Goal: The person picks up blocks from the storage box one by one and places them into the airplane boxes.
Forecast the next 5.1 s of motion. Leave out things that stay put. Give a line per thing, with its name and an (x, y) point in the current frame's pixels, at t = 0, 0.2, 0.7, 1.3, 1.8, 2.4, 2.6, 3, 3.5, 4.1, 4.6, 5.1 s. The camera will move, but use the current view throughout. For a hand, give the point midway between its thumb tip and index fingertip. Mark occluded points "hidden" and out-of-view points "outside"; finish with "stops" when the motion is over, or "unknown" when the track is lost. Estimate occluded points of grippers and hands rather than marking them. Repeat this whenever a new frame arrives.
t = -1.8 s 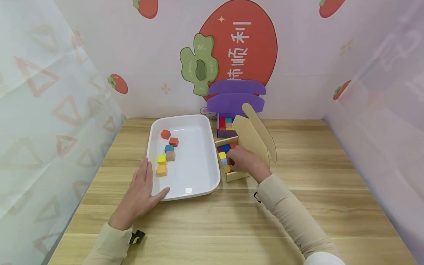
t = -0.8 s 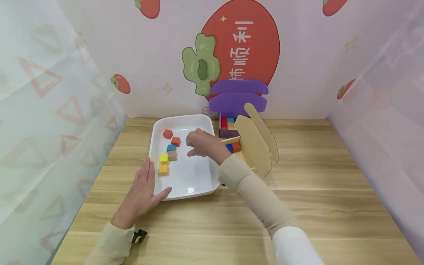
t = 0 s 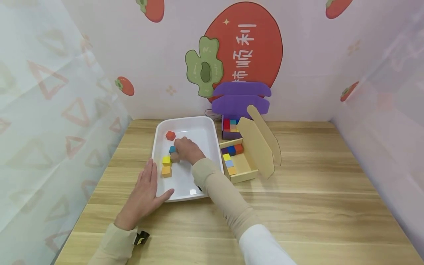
natural wood block: (174, 157) (174, 156) (186, 147) (224, 146) (233, 154) stops
red block: (178, 143) (178, 143) (178, 143) (178, 143) (178, 143) (178, 143) (178, 143) (178, 143) (178, 143) (178, 143) (178, 143) (186, 134)
right hand: (173, 157) (174, 157) (185, 149) (227, 150) (238, 159) (235, 162) (235, 160) (218, 148) (188, 142) (178, 143) (179, 143) (187, 136)

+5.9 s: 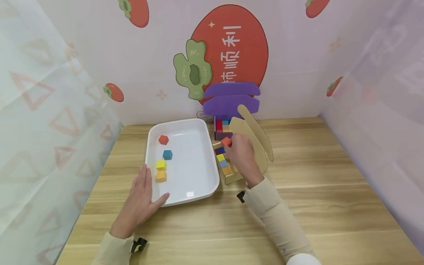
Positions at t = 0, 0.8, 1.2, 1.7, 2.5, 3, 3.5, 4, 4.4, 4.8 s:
red block: (227, 141) hidden hidden hidden (234, 153) stops
teal block: (168, 155) (168, 155) (168, 155) (168, 155) (168, 155) (168, 155) (165, 154) (181, 145) (214, 149) (232, 156)
right hand: (226, 148) (233, 155) (234, 156) (233, 159) (183, 144) (169, 152) (165, 155) (180, 148) (213, 151) (231, 160)

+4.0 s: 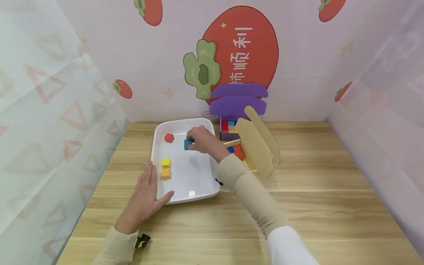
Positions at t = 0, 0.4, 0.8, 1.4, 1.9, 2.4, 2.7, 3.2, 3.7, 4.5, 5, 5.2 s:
teal block: (188, 144) (221, 149) (238, 157) (235, 162) stops
red block: (169, 138) (169, 138) (169, 138) (169, 138) (169, 138) (169, 138) (169, 138) (169, 138) (168, 137) (179, 134) (219, 143) (232, 151)
right hand: (186, 146) (219, 152) (237, 161) (237, 165) (237, 164) (221, 152) (193, 140) (173, 138) (169, 139) (180, 137) (219, 147) (232, 154)

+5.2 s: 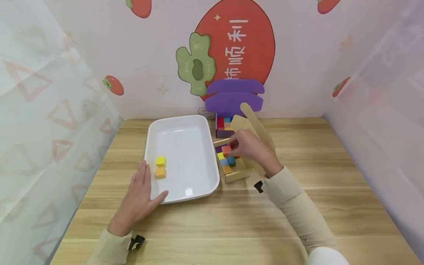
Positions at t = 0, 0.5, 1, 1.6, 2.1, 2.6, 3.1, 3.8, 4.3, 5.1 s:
red block: (227, 150) (234, 164) (234, 166) stops
yellow block: (160, 161) (160, 161) (160, 161) (160, 161) (160, 161) (158, 160) (162, 158) (211, 142) (234, 152) (234, 158)
right hand: (227, 153) (237, 166) (237, 166) (220, 161) (171, 154) (159, 163) (163, 158) (212, 147) (235, 160) (238, 164)

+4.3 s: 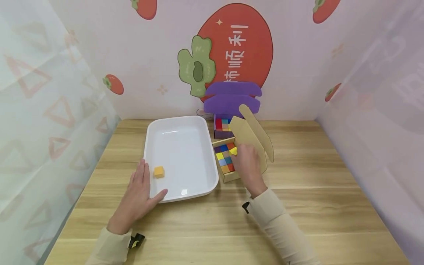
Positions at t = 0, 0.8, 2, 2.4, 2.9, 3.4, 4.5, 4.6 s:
orange block: (159, 172) (159, 172) (159, 172) (159, 172) (158, 174) (167, 170) (239, 163) (239, 164)
right hand: (234, 159) (237, 163) (177, 161) (158, 169) (156, 170) (166, 166) (241, 161) (241, 161)

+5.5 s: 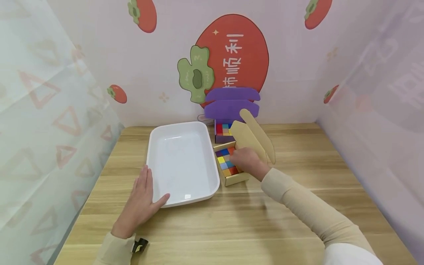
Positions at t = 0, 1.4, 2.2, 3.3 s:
brown cardboard airplane box: (240, 160) (239, 158) (264, 157) (278, 140)
right hand: (241, 164) (237, 173) (263, 173) (285, 148)

